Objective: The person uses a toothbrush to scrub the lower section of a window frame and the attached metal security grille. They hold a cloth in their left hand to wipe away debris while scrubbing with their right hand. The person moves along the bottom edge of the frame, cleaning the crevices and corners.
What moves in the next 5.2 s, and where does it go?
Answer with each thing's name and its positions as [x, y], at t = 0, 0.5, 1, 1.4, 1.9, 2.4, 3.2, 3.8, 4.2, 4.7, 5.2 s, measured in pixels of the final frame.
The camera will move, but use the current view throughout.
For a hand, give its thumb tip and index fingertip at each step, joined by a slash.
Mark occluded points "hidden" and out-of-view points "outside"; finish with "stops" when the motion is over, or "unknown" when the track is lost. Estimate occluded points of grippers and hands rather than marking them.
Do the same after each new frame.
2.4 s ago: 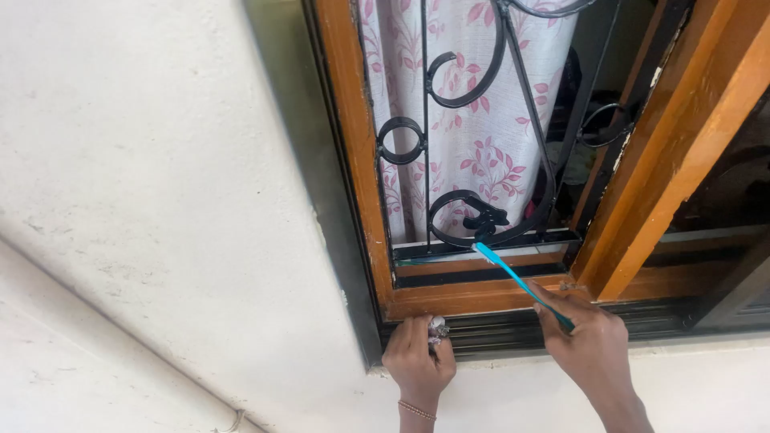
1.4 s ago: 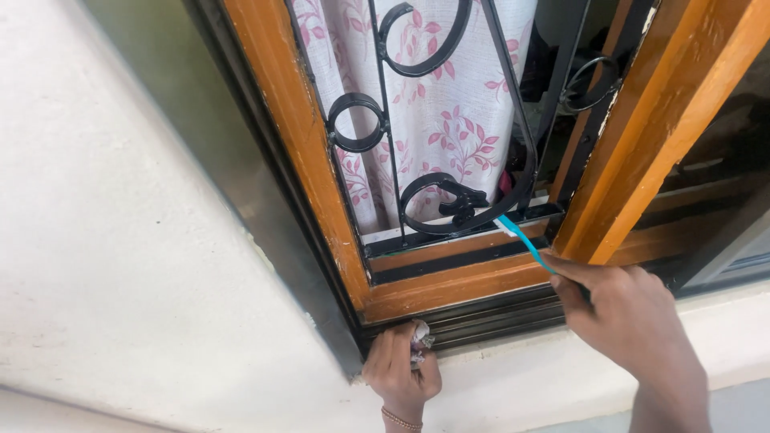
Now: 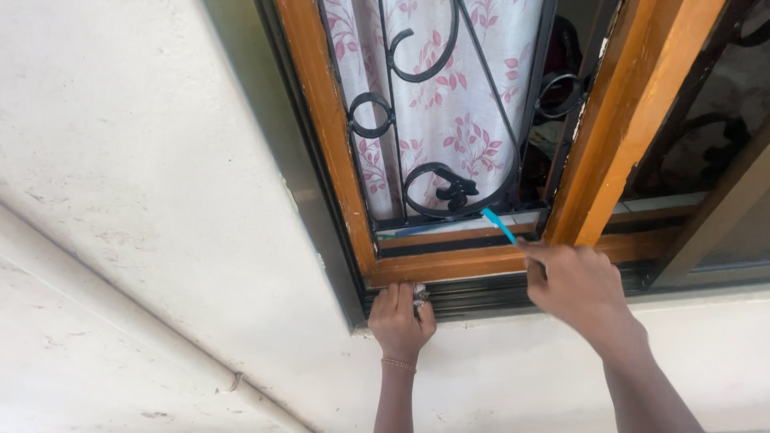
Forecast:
turquoise toothbrush: [514, 241] [515, 237] [505, 241] [485, 251] [487, 239] [503, 250] [545, 258] [554, 237] [539, 245] [543, 260] [577, 258]
left hand: [417, 299]/[412, 291] [420, 297]/[416, 289] [419, 295]/[413, 290] [421, 297]/[414, 288] [420, 300]/[414, 293] [419, 296]/[413, 287] [419, 299]/[413, 290] [418, 302]/[412, 291] [421, 305]/[413, 292] [424, 304]/[415, 298] [436, 282]/[421, 293]
right hand: [534, 263]/[520, 241] [535, 259]/[523, 239] [514, 252]/[498, 239] [483, 270]/[485, 242] [486, 253]/[484, 229] [515, 281]/[508, 250] [561, 279]/[553, 257] [572, 258]/[563, 244] [566, 273]/[546, 250] [554, 289]/[551, 265] [585, 281]/[587, 261]

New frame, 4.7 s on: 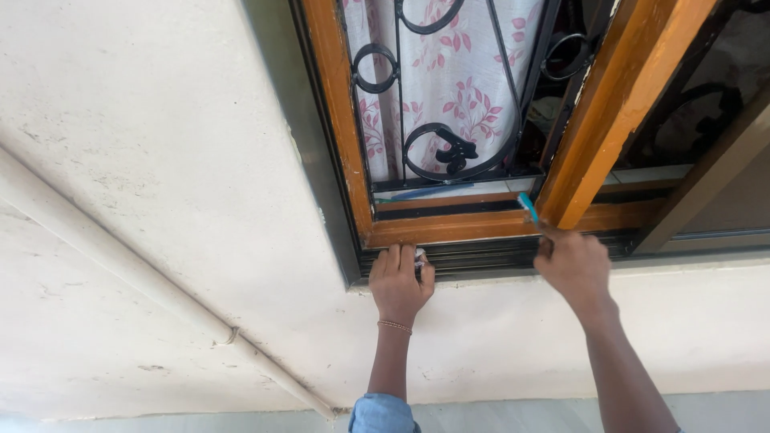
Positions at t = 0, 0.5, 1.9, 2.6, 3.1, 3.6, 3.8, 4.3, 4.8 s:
turquoise toothbrush: [535, 220] [568, 216] [566, 203] stops
small crumpled cloth: [420, 257] [421, 255] [490, 195] [493, 190] stops
left hand: [420, 261]/[411, 254] [433, 237]/[419, 247] [489, 178]/[492, 187] [499, 194]/[492, 194] [500, 194]/[492, 197] [490, 178]/[484, 180] [502, 195]/[493, 198] [496, 199]/[486, 204] [509, 193]/[506, 191]
right hand: [544, 247]/[542, 225] [575, 237]/[578, 219] [576, 222]/[577, 208] stops

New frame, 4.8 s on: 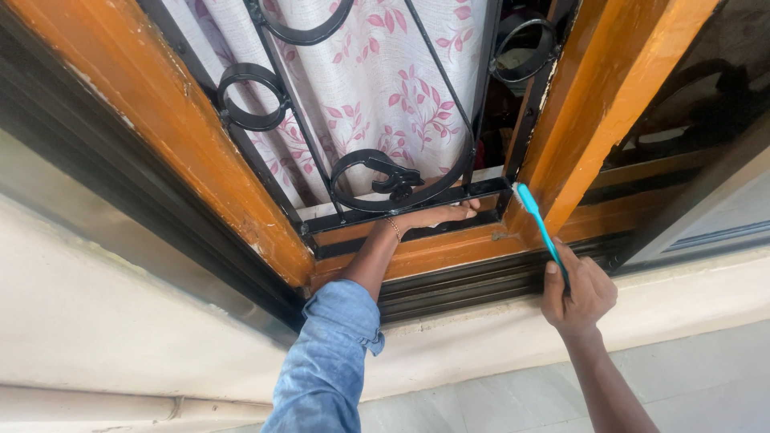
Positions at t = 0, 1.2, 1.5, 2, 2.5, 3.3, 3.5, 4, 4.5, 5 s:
small crumpled cloth: [455, 207] [436, 215] [432, 221] stops
left hand: [473, 213]/[471, 207] [472, 220]/[473, 212] [461, 198]/[463, 195] [426, 162]/[432, 167] [425, 163]/[431, 169] [418, 163]/[422, 172] [417, 163]/[420, 172] [411, 158]/[416, 168] [416, 160]/[421, 172] [420, 160]/[422, 174]
right hand: [554, 258]/[556, 243] [555, 269]/[556, 265] [553, 268]/[556, 264] [553, 266]/[554, 266] [552, 266]/[552, 263] [559, 268]/[561, 266] [558, 268]/[560, 266] [554, 267]/[556, 266] [548, 261]/[550, 264] [547, 264]/[547, 265]

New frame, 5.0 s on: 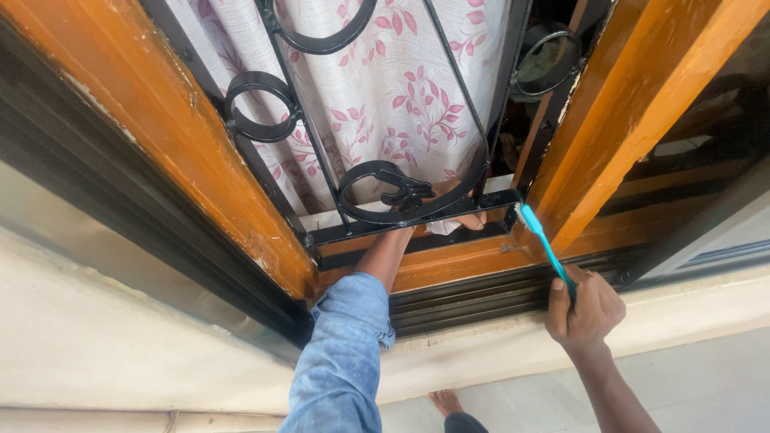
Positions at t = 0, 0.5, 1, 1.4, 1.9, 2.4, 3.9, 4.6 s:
turquoise toothbrush: [549, 250] [555, 249] [553, 249] [553, 253] [555, 254] [555, 256] [515, 243] [506, 236]
small crumpled cloth: [443, 226] [445, 224] [449, 227] [468, 220] [465, 219] [469, 218] [369, 317] [346, 319]
left hand: [432, 163]/[434, 177] [433, 166]/[434, 181] [459, 177]/[464, 186] [479, 217]/[475, 218] [482, 216]/[468, 212] [476, 219]/[474, 210] [374, 314]/[380, 315] [367, 300]/[372, 315]
right hand: [564, 276]/[563, 276] [569, 277]/[570, 279] [566, 276]/[567, 277] [565, 278]/[567, 279] [568, 280]/[569, 279] [568, 279]/[570, 279] [536, 286]/[533, 253] [529, 271]/[525, 242]

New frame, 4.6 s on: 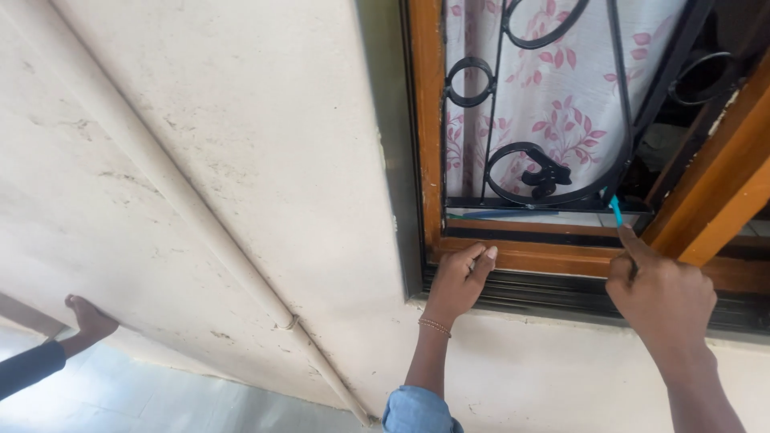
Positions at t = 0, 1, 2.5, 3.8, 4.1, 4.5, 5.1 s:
turquoise toothbrush: [621, 225] [579, 234] [598, 222] [576, 207] [573, 208] [590, 232] [551, 216]
small crumpled cloth: [470, 265] [481, 276] [483, 287] [478, 289] [477, 285] hidden hidden
left hand: [495, 249]/[490, 268] [486, 264]/[489, 265] [484, 271]/[482, 279] [476, 269]/[476, 277] [476, 268]/[475, 276] [478, 275]/[480, 273] [491, 275]/[491, 277]
right hand: [639, 255]/[637, 232] [589, 275]/[586, 243] [620, 242]/[618, 226] [605, 230]/[597, 215] [607, 238]/[597, 219] [609, 266]/[601, 231] [568, 236]/[559, 213]

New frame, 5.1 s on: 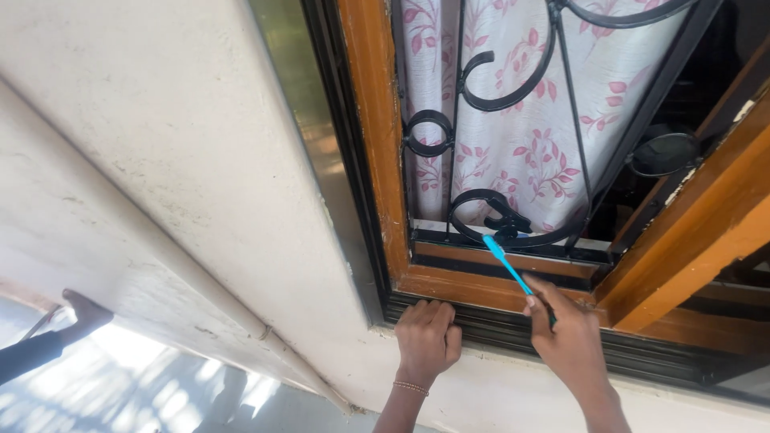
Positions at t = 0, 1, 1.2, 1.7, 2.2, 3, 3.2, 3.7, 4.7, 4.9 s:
turquoise toothbrush: [516, 275] [468, 292] [476, 281] [463, 271] [502, 325] [499, 328] [495, 330] [493, 332] stops
small crumpled cloth: hidden hidden hidden hidden [432, 330] [450, 283] [451, 282] [454, 281] [449, 286] [452, 289]
left hand: [446, 325]/[446, 327] [444, 328]/[445, 327] [438, 331]/[438, 328] [433, 330]/[431, 331] [435, 293]/[449, 294] [450, 250]/[453, 261] [449, 249]/[452, 260] [449, 244]/[447, 256] [444, 252]/[441, 259] [443, 250]/[437, 260]
right hand: [530, 300]/[525, 274] [486, 333]/[475, 281] [492, 325]/[480, 284] [463, 312]/[465, 281] [513, 348]/[511, 322] [515, 348]/[511, 322] [512, 351]/[505, 324] [514, 353]/[501, 326] [513, 356]/[505, 333] [512, 356]/[505, 333]

